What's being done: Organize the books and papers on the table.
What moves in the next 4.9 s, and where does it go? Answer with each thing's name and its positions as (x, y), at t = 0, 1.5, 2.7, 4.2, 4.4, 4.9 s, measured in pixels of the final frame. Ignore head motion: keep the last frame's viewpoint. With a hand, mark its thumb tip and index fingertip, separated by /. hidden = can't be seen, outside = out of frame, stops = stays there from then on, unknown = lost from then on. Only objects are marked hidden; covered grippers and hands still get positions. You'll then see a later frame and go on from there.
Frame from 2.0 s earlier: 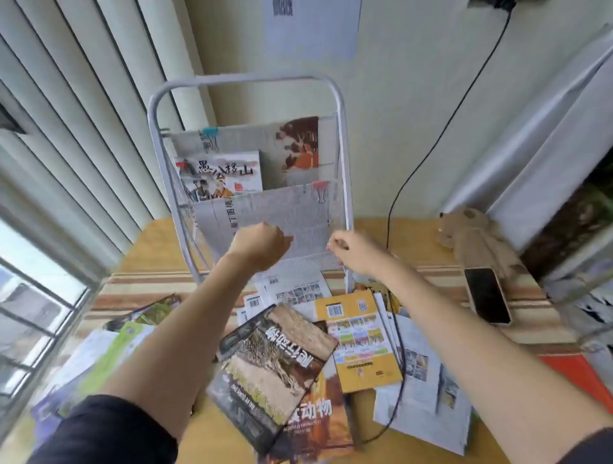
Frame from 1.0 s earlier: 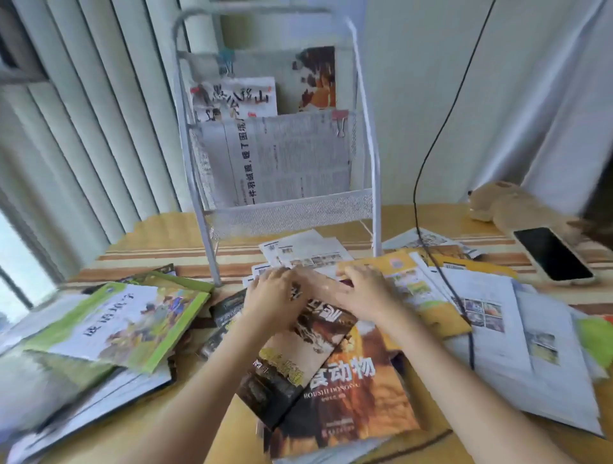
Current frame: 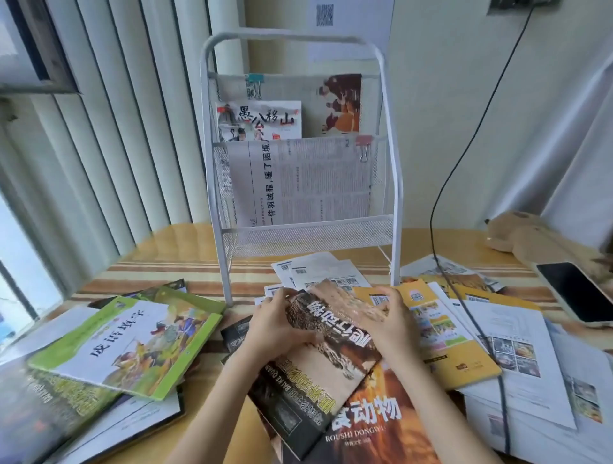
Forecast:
brown reptile book: (311, 364) (372, 320) (378, 310) (315, 356) (311, 341) (311, 341)
orange lion book: (369, 416) (369, 416) (308, 352) (265, 412) stops
green and white idiom book: (129, 344) (129, 344) (129, 344) (124, 341) (161, 335) (156, 314)
green insect book: (48, 407) (48, 407) (48, 407) (48, 407) (48, 407) (55, 381)
left hand: (327, 336)/(294, 295) (299, 333)/(301, 310) (254, 299)/(255, 301) (206, 320)/(212, 311) (122, 344)/(91, 339) (139, 362)/(84, 315)
right hand: (353, 312)/(373, 290) (442, 306)/(446, 297) (401, 318)/(392, 305) (330, 338)/(347, 290) (193, 370)/(195, 325) (157, 335)/(149, 319)

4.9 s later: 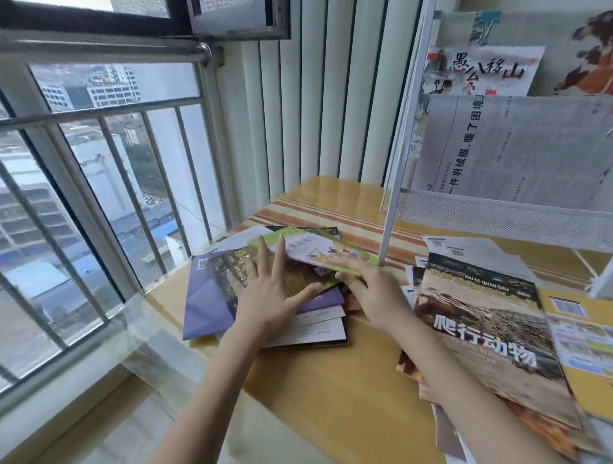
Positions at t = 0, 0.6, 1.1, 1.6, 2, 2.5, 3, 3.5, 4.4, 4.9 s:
green and white idiom book: (316, 251) (327, 220) (333, 222) (335, 225) (338, 229) (368, 212) (359, 228) (365, 221) (341, 280) (341, 280)
green insect book: (263, 277) (294, 266) (294, 270) (293, 260) (291, 260) (296, 262) (285, 255) (284, 250) (315, 55) (448, 163)
woodpecker book: hidden hidden hidden hidden hidden hidden hidden hidden (305, 192) (440, 268)
purple book with green back: (209, 301) (209, 301) (209, 301) (209, 301) (209, 301) (209, 301) (209, 301) (203, 280) (251, 44) (413, 224)
left hand: (323, 286)/(281, 234) (328, 286)/(307, 280) (330, 300)/(317, 264) (319, 287)/(305, 256) (315, 286)/(304, 254) (307, 276)/(314, 267) (305, 291)/(296, 255) (300, 270)/(298, 259) (257, 138)/(262, 148) (377, 235)/(386, 234)
right hand: (336, 269)/(327, 253) (357, 237)/(358, 231) (368, 233)/(367, 233) (372, 242)/(370, 237) (378, 247)/(375, 243) (412, 243)/(399, 245) (401, 246)/(393, 249) (413, 247)/(402, 248) (369, 248)/(363, 225) (479, 269)/(477, 272)

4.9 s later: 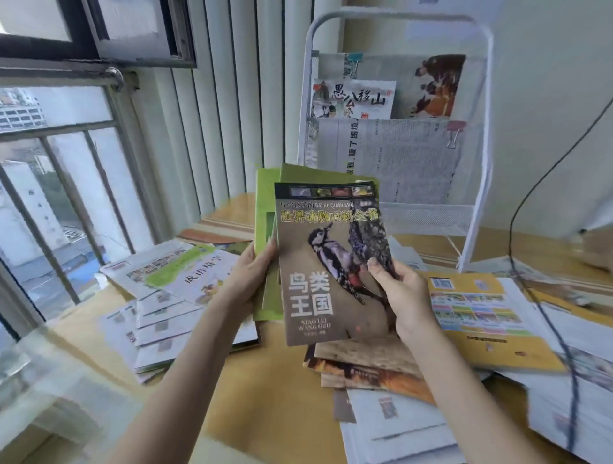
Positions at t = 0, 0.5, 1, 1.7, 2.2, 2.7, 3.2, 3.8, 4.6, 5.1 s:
brown reptile book: (369, 354) (369, 354) (369, 354) (369, 354) (369, 354) (369, 354) (369, 354) (441, 384) hidden hidden
orange lion book: (374, 377) (374, 377) (374, 377) (374, 377) (347, 374) (319, 379) (309, 351) (336, 413) hidden hidden
green insect book: (321, 174) (303, 239) (314, 227) (379, 310) (357, 297) (348, 290) (338, 258) (359, 308) (335, 253) (284, 212)
woodpecker book: (333, 263) (389, 319) (379, 321) stops
purple book with green back: (266, 225) (256, 247) (222, 206) (383, 371) (377, 358) (358, 362) (346, 338) (384, 398) hidden hidden
left hand: (277, 240)/(284, 239) (270, 262)/(280, 259) (296, 290)/(301, 269) (330, 291)/(324, 280) (331, 308)/(328, 285) (319, 294)/(306, 269) (304, 269)/(303, 252) (331, 299)/(319, 273) (328, 276)/(323, 274) (289, 236)/(277, 232)
right hand: (363, 260)/(364, 263) (423, 309)/(441, 306) (427, 260)/(385, 272) (411, 290)/(435, 284) (382, 299)/(421, 261) (380, 287)/(404, 260) (421, 283)/(422, 281) (406, 287)/(413, 270) (353, 279)/(359, 271) (337, 288)/(341, 270)

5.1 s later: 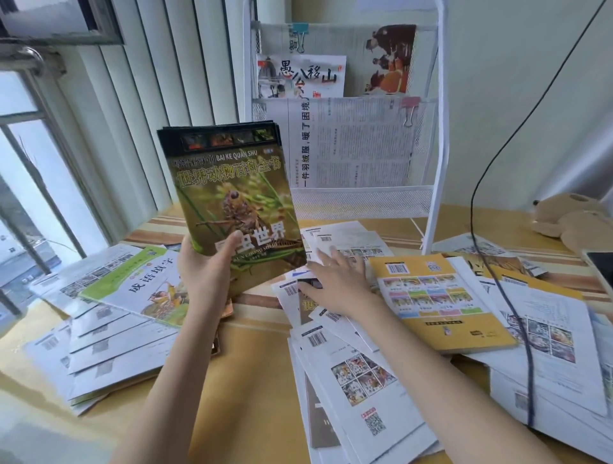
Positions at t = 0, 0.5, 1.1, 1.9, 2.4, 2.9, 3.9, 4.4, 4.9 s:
green insect book: (235, 206) (237, 203) (241, 210) (261, 214) stops
yellow book: (436, 301) (436, 301) (436, 301) (475, 312) (489, 314) (551, 311) (543, 313) stops
phoenix picture booklet: hidden hidden hidden hidden (381, 282) (400, 287) (386, 284) (370, 295) (342, 241)
white-backed picture booklet: hidden hidden hidden (422, 362) (422, 362) (422, 362) (407, 333) (433, 341) (421, 291)
left hand: (240, 232)/(226, 229) (240, 237)/(224, 239) (243, 241)/(231, 240) (299, 251)/(290, 227) (381, 316)/(378, 283) (367, 268)/(360, 266) (364, 296)/(364, 295) (342, 305)/(340, 290) (322, 249)/(337, 221)
right hand: (299, 281)/(304, 261) (307, 263)/(311, 250) (304, 272)/(306, 269) (374, 261)/(399, 250) (410, 306)/(415, 275) (487, 298)/(469, 266) (376, 409)/(387, 315) (420, 434)/(407, 370) (421, 332)/(413, 266)

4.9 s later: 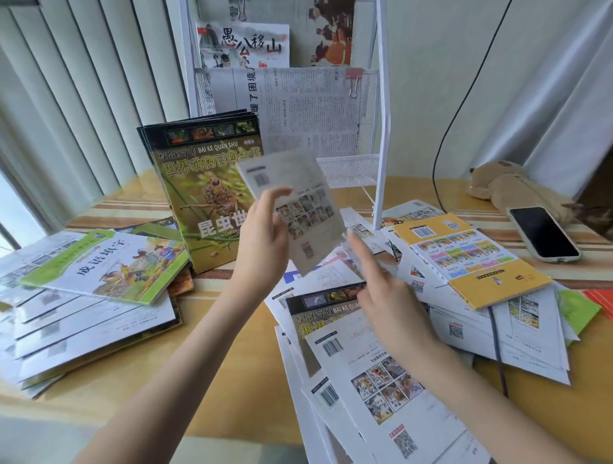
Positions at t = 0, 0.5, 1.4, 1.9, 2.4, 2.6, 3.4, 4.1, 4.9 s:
woodpecker book: (321, 314) (321, 314) (321, 314) (321, 314) (321, 314) (321, 314) (321, 314) (393, 383) (461, 363)
phoenix picture booklet: (292, 206) (305, 260) (284, 265) (267, 258) (299, 275) (287, 290) (349, 245) (270, 220) (272, 225)
white-backed picture booklet: (369, 249) (321, 217) (340, 297) (328, 285) (344, 289) (351, 290) (365, 170) hidden hidden
white-backed story booklet: (378, 383) (378, 383) (371, 391) (386, 333) (363, 335) (328, 374) (341, 143) hidden hidden
left hand: (274, 214)/(286, 187) (295, 236)/(329, 255) (290, 274)/(285, 266) (267, 269)/(260, 259) (273, 256)/(298, 270) (284, 292)/(289, 289) (254, 207)/(292, 221) (258, 225)/(265, 235) (256, 237)/(263, 235)
right hand: (368, 282)/(355, 221) (321, 235)/(322, 178) (320, 453)/(337, 348) (412, 345)/(384, 289) (282, 312)/(272, 276) (291, 305)/(269, 295) (374, 239)/(378, 244) (304, 351)/(308, 292) (363, 330)/(374, 297)

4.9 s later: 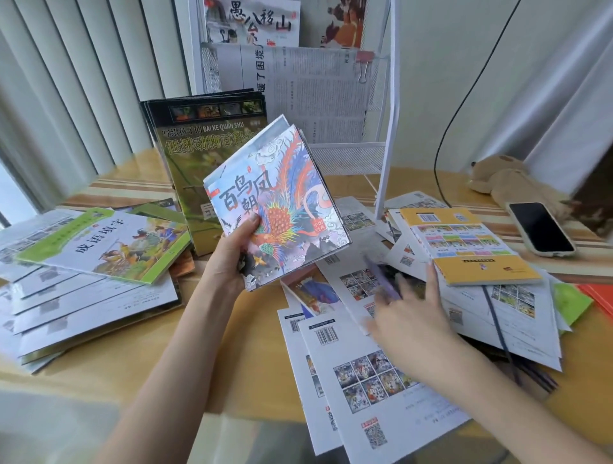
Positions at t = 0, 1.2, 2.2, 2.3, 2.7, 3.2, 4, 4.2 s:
woodpecker book: (460, 349) hidden (426, 343) stops
yellow book: (465, 245) (465, 245) (465, 245) (465, 245) (468, 242) (486, 239) (470, 240) (470, 240)
phoenix picture booklet: (278, 209) (271, 194) (266, 210) (271, 209) (291, 216) (293, 218) (274, 216) (271, 214)
zodiac picture booklet: (378, 383) (353, 276) (293, 267) (297, 266) (308, 269) (307, 268) (307, 280) (280, 295)
scholar and wolf booklet: hidden hidden (412, 255) (412, 255) (412, 255) (424, 253) (384, 201) (350, 247)
left hand: (261, 220)/(269, 219) (276, 231)/(278, 216) (265, 216)/(275, 225) (281, 236)/(278, 240) (284, 248)/(252, 204) (283, 249)/(260, 210) (283, 236)/(288, 232) (256, 218)/(287, 238)
right hand: (366, 316)/(376, 284) (285, 229)/(293, 232) (283, 270)/(277, 227) (286, 275)/(273, 239) (430, 258)/(429, 238) (410, 264)/(437, 239) (426, 166)/(436, 189) (382, 218)/(384, 215)

